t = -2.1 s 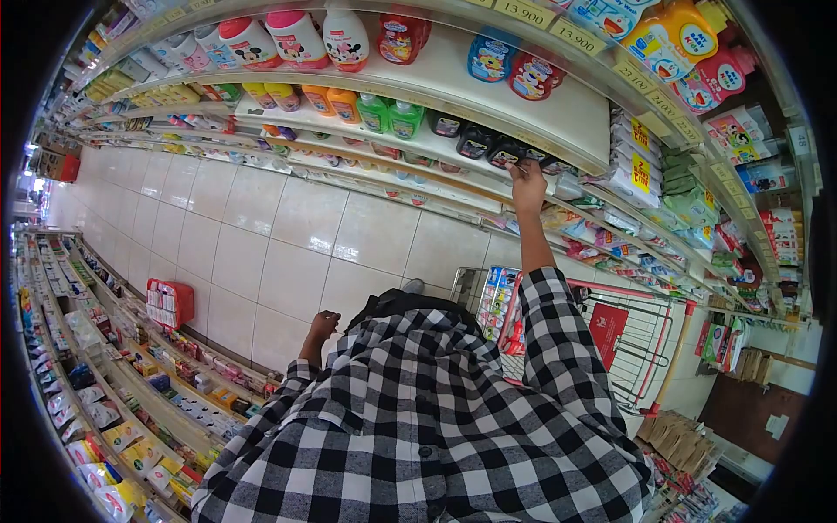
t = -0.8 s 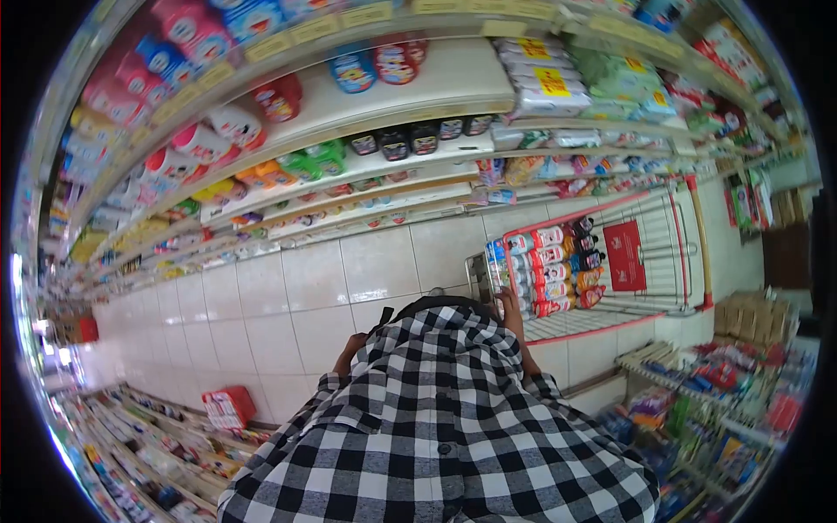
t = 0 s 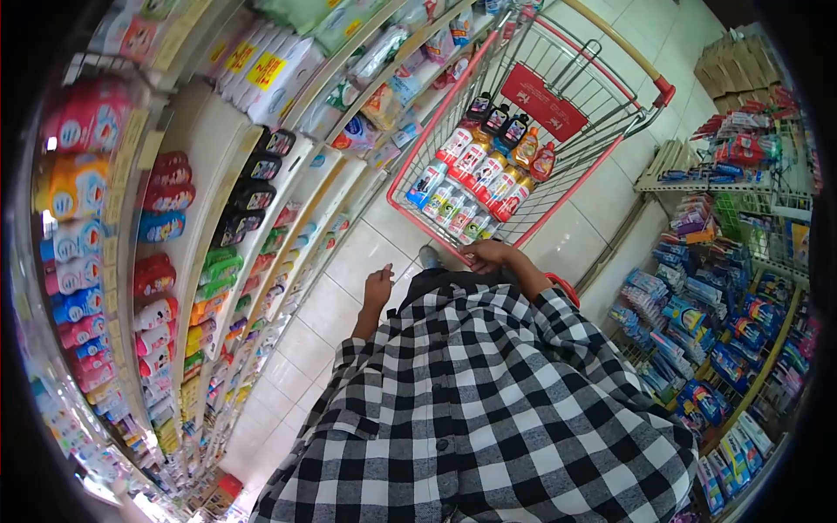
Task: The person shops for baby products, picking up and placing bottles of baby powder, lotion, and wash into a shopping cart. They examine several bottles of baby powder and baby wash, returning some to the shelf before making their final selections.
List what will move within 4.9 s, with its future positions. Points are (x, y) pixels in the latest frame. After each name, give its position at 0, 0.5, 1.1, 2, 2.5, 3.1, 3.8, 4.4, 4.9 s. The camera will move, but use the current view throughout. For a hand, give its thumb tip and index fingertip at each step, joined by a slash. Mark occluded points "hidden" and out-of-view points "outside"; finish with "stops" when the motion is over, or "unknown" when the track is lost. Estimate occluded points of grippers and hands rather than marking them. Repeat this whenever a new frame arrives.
black baby wash bottle with cartoon label: (514, 131) (514, 131) (498, 173) (388, 210) (278, 281) (276, 309) (250, 216) (257, 211) (265, 200)
left hand: (388, 265)/(393, 272) (376, 327)/(374, 320) (394, 384)/(399, 386) (375, 258)/(377, 247) (360, 270)/(366, 248) (336, 289)/(333, 270) (360, 325)/(362, 323) (388, 350)/(395, 348) (383, 353)/(389, 350)
right hand: (459, 249)/(463, 257) (513, 190)/(515, 182) (509, 181)/(516, 182) (434, 215)/(435, 212) (393, 229)/(386, 245) (340, 279)/(339, 248) (274, 204)/(267, 187) (275, 198)/(272, 178) (282, 194)/(281, 180)

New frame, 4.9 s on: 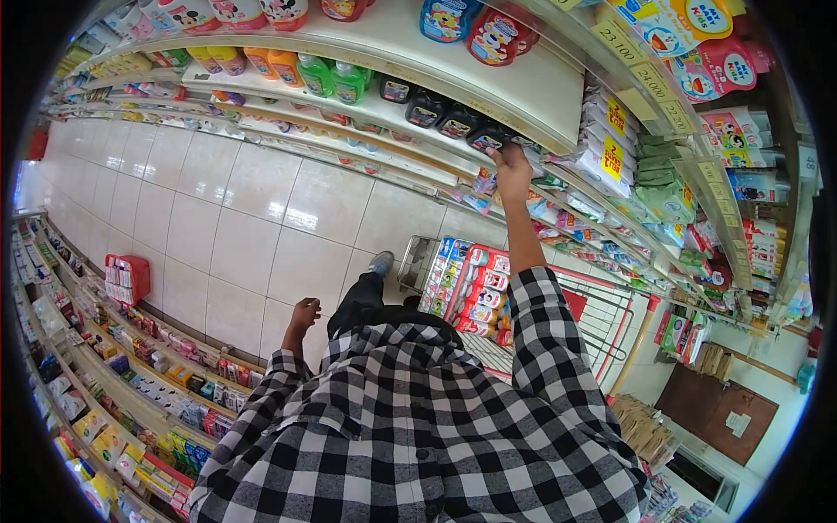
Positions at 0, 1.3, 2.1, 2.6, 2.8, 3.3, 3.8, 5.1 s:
black baby wash bottle with cartoon label: (490, 137) (514, 153) stops
black baby wash bottle with cartoon label: (530, 287) (530, 287) (530, 287) (530, 287) (525, 287) (535, 309) (569, 337) (565, 234)
left hand: (318, 300)/(319, 301) (589, 464)/(590, 451) (515, 334)/(502, 321) (319, 404)/(301, 400) (329, 424)/(313, 422) (340, 414)/(328, 412) (520, 324)/(521, 311) (398, 312)/(386, 292)
right hand: (490, 149)/(501, 144) (518, 351)/(526, 347) (547, 360)/(550, 355) (520, 304)/(519, 301) (519, 281)/(508, 288) (533, 305)/(524, 306) (559, 348)/(553, 337) (562, 246)/(576, 236)

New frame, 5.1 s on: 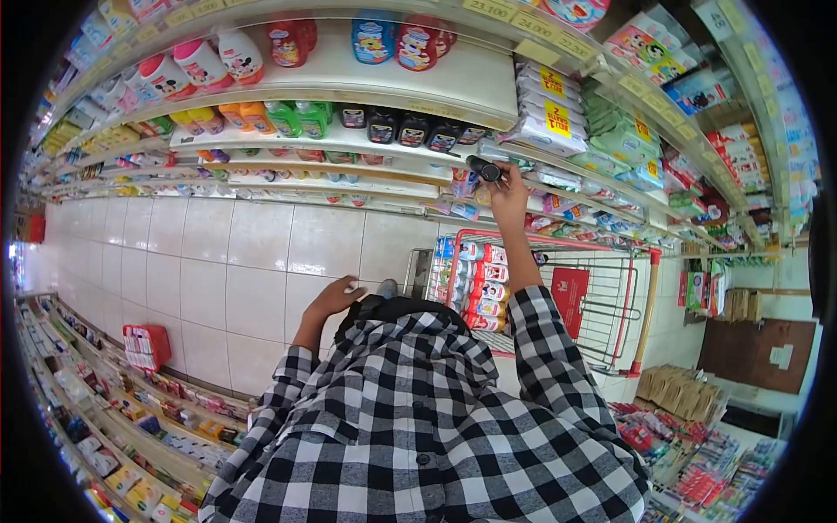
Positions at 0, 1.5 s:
black baby wash bottle with cartoon label: (485, 169) (478, 146)
left hand: (364, 290)/(356, 278) (315, 348)/(318, 349)
right hand: (487, 180)/(494, 165) (478, 159)/(484, 154)

